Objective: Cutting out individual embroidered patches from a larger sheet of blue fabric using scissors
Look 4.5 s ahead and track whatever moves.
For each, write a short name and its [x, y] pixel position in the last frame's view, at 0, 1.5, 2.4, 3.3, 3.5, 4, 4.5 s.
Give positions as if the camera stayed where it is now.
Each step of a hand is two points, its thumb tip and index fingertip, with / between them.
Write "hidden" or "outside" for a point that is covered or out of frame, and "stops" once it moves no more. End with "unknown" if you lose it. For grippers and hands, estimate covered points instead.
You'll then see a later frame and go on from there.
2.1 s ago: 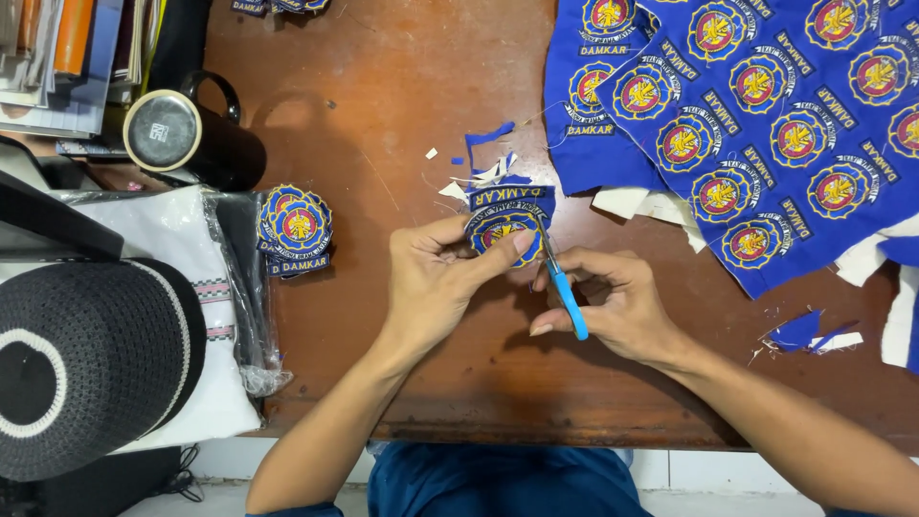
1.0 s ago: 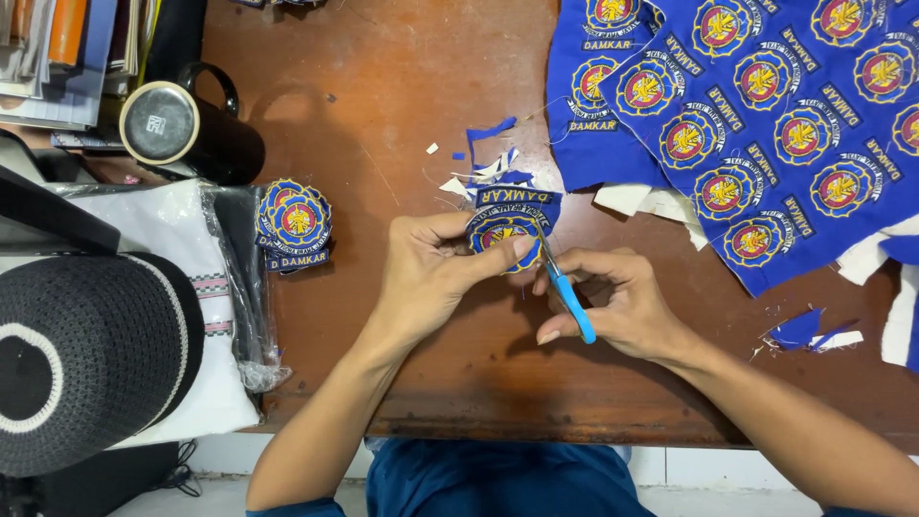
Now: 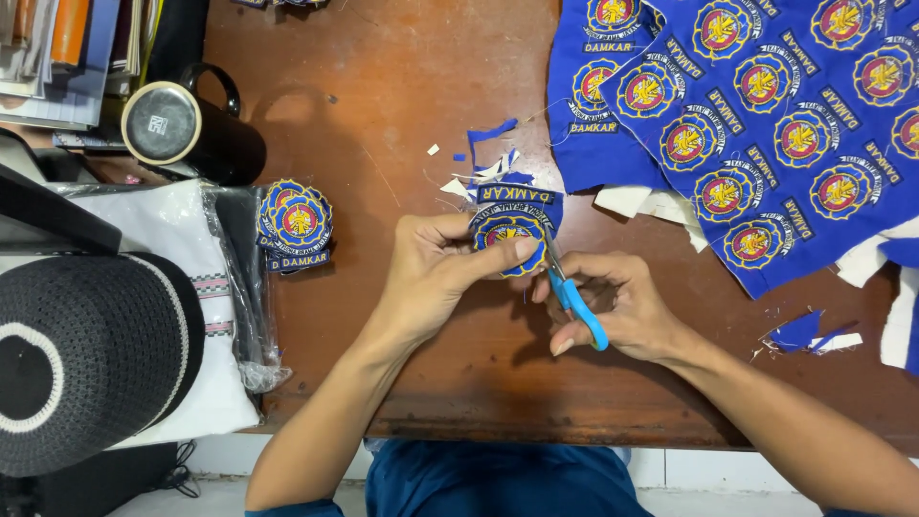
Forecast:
blue embroidered DAMKAR patch: [515, 230] [517, 231] [517, 234] [510, 249] stops
left hand: [545, 247]/[535, 227] [537, 249]/[527, 227] [540, 252]/[530, 233] [531, 255]/[511, 234] [527, 255]/[508, 238] [527, 250]/[505, 238] [542, 248]/[513, 244]

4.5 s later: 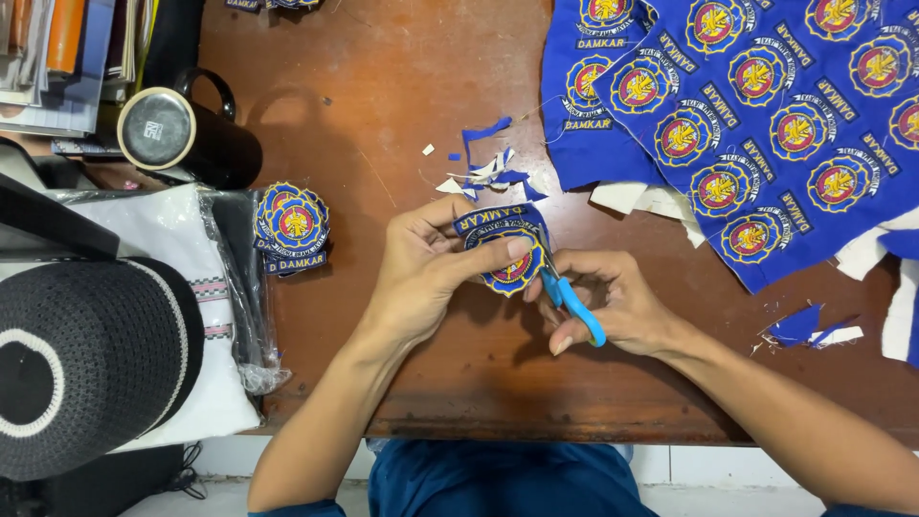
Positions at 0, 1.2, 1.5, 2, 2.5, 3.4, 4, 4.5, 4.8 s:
blue embroidered DAMKAR patch: [505, 247] [507, 250] [506, 251] [508, 251] [508, 256] [515, 251] [522, 249] stops
left hand: [535, 245]/[507, 242] [526, 248]/[502, 240] [534, 249]/[508, 242] [532, 249]/[507, 242] [537, 258]/[513, 247] [530, 241]/[505, 241] [538, 241]/[514, 245] [541, 240]/[520, 243] [548, 242]/[535, 232]
right hand: [545, 350]/[539, 301] [531, 339]/[538, 295] [532, 340]/[538, 295] [530, 340]/[538, 296] [532, 347]/[541, 304] [533, 343]/[543, 299] stops

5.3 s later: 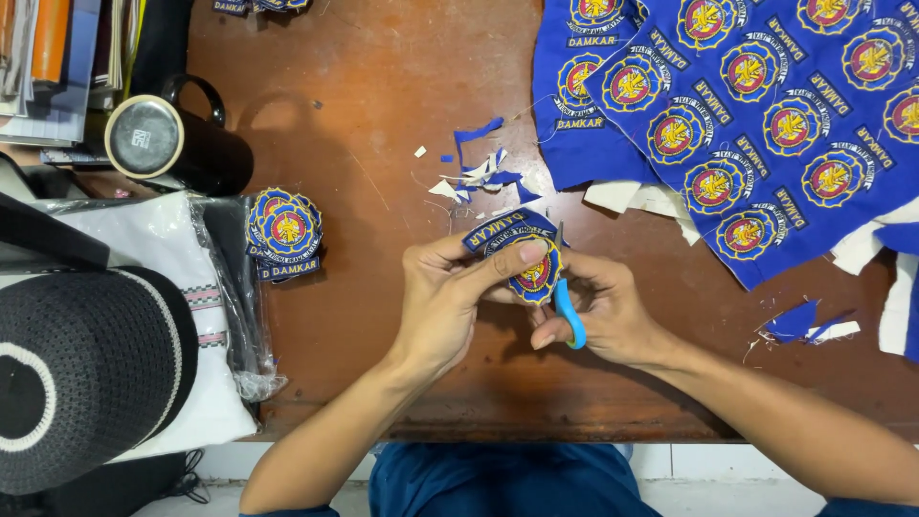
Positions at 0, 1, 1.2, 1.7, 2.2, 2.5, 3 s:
blue embroidered DAMKAR patch: [521, 254] [523, 254] [523, 254] [514, 254] [511, 256] [506, 255] [501, 253]
left hand: [545, 245]/[535, 232] [546, 245]/[537, 236] [544, 246]/[535, 236] [536, 247]/[523, 231] [531, 247]/[519, 232] stops

